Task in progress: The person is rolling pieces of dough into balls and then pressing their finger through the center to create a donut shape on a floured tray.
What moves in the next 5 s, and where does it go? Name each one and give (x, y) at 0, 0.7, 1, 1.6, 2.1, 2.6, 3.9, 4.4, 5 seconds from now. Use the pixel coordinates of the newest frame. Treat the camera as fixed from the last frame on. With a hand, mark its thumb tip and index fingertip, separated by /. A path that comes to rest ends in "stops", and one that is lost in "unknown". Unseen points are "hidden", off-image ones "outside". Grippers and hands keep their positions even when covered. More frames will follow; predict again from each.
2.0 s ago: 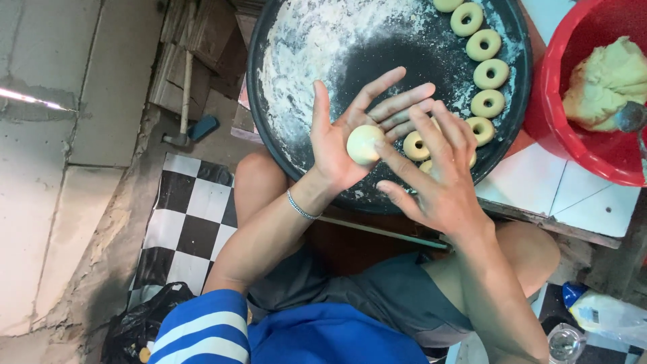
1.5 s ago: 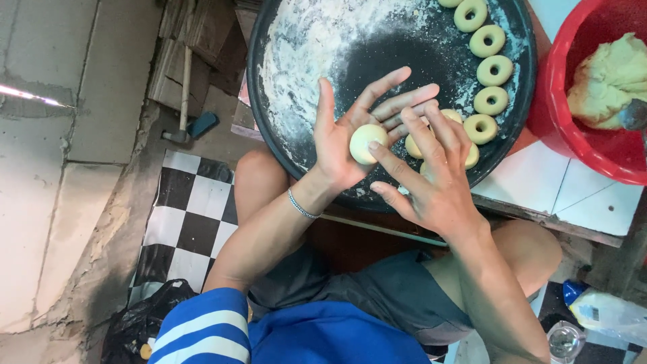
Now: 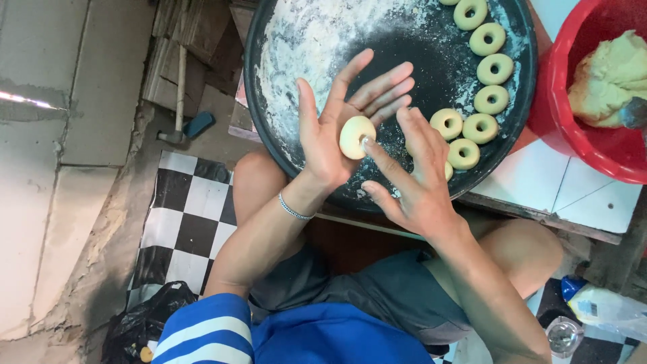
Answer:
small pale yellow dough piece: (357, 136) (359, 143) (362, 150) (368, 158) (363, 154) (367, 147) hidden (368, 156) (368, 158)
left hand: (299, 88)/(372, 55) (337, 168)/(372, 68) (333, 77)/(413, 88) (374, 211)/(403, 98) (348, 82)/(418, 103) (360, 176)/(400, 79) (379, 223)/(409, 111) (363, 97)/(426, 110) (375, 247)/(400, 136)
right hand: (366, 182)/(366, 142) (380, 184)/(366, 151) (367, 180)/(370, 157) (410, 169)/(371, 159) (367, 188)/(372, 163) (393, 175)/(370, 153) (419, 157)/(377, 147) (366, 197)/(373, 164) (413, 171)/(362, 165)

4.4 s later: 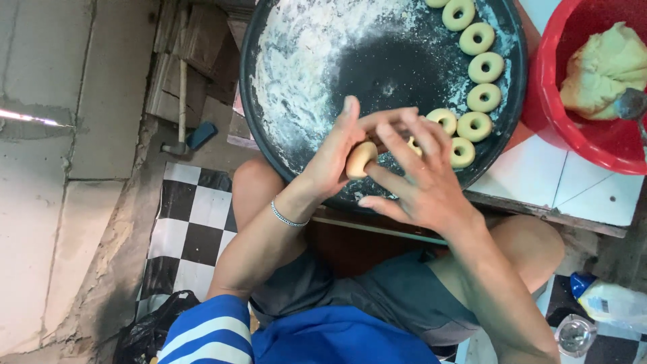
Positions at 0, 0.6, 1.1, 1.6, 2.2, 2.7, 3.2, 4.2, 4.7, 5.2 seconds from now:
small pale yellow dough piece: (361, 160) (362, 162) (362, 163) (363, 161) (364, 159) (357, 175) (363, 152) (374, 148) (368, 156) (369, 162)
left hand: (352, 103)/(416, 112) (369, 249)/(387, 139) (361, 109)/(415, 116) (384, 239)/(396, 138) (349, 110)/(409, 102) (376, 221)/(389, 112) (387, 152)/(394, 92) (358, 114)/(407, 94) (315, 100)/(400, 81) (313, 98)/(396, 74)
right hand: (361, 200)/(368, 167) (404, 172)/(355, 169) (357, 204)/(367, 172) (428, 173)/(365, 176) (370, 198)/(372, 179) (404, 192)/(350, 179) (379, 189)/(354, 168) (387, 187)/(370, 158) (369, 193)/(370, 167) (368, 199)/(371, 172)

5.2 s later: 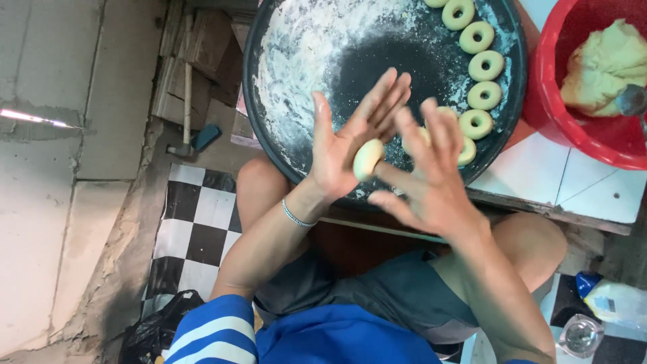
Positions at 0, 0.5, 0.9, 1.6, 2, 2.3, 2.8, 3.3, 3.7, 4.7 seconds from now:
small pale yellow dough piece: (368, 160) (420, 151) (384, 138) (379, 139) (380, 142) (382, 142) (371, 135) (382, 143) (377, 135) (377, 138)
left hand: (313, 98)/(395, 74) (312, 100)/(392, 73) (386, 119)/(411, 114) (379, 103)/(415, 114) (384, 109)/(413, 121) (378, 105)/(405, 117) (371, 98)/(394, 113) (385, 110)/(405, 131) (376, 105)/(405, 114) (377, 107)/(402, 120)
right hand: (368, 196)/(370, 170) (501, 139)/(431, 152) (372, 186)/(376, 148) (376, 177)/(377, 146) (362, 171)/(380, 151) (364, 171)/(382, 154) (366, 177)/(373, 145) (365, 170)/(380, 149) (358, 176)/(372, 140) (366, 172)/(376, 147)

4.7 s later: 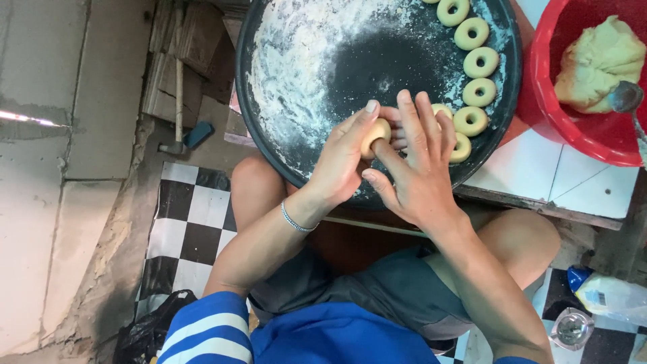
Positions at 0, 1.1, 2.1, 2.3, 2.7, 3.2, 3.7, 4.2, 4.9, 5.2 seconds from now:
small pale yellow dough piece: (375, 136) (370, 142) (358, 130) (364, 138) (376, 148) (377, 149) (385, 157) (385, 154) (384, 147) (388, 157)
left hand: (375, 106)/(401, 118) (365, 103)/(401, 112) (352, 95)/(389, 97) (358, 99)/(398, 102) (363, 101)/(413, 115) (352, 97)/(414, 112) (358, 102)/(421, 125) (349, 99)/(421, 122) (345, 97)/(415, 115) (356, 99)/(428, 125)
right hand: (364, 172)/(374, 146) (353, 182)/(363, 127) (356, 184)/(368, 129) (377, 172)/(388, 111) (423, 154)/(384, 124) (416, 156)/(382, 125) (411, 162)/(377, 133) (387, 180)/(367, 147) (369, 186)/(361, 147) (402, 167)/(383, 128)

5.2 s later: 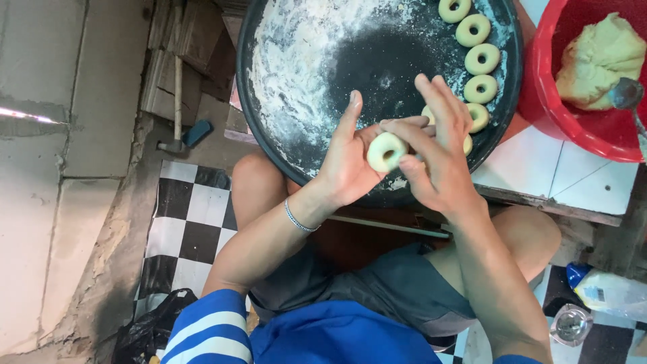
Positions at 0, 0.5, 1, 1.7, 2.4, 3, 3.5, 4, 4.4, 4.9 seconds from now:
small pale yellow dough piece: (387, 152) (357, 126) (357, 132) (367, 133) (371, 140) (373, 137) (366, 128) (381, 138) (423, 131) (483, 133)
left hand: (355, 93)/(427, 120) (319, 77)/(389, 81) (329, 81)/(396, 91) (341, 88)/(398, 93) (354, 96)/(397, 102) (362, 97)/(401, 110) (352, 88)/(393, 94) (363, 107)/(410, 93) (357, 94)/(353, 65) (343, 100)/(310, 68)
right hand: (402, 161)/(383, 122) (370, 176)/(378, 113) (363, 183)/(373, 118) (359, 182)/(366, 133) (357, 173)/(372, 143) (358, 175)/(370, 141) (393, 154)/(393, 130) (386, 147)/(388, 120) (419, 130)/(420, 106) (485, 142)/(488, 107)

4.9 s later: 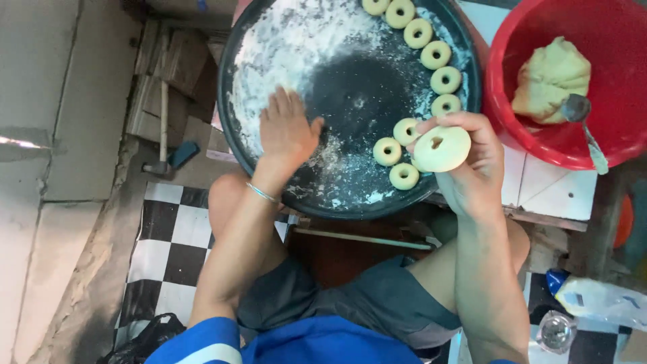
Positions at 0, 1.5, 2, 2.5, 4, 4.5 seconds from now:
small pale yellow dough piece: (442, 149) (401, 132) (394, 130) (393, 131) (384, 129) (389, 132)
left hand: (322, 119)/(290, 89) (370, 121)/(378, 95) (392, 143)/(378, 102) (391, 143)/(377, 104) (373, 122)/(383, 124) (375, 124)/(383, 127)
right hand: (444, 157)/(445, 125) (401, 130)/(404, 108) (400, 127)/(399, 107) (400, 128)/(400, 107) (393, 136)/(392, 108) (397, 134)/(397, 109)

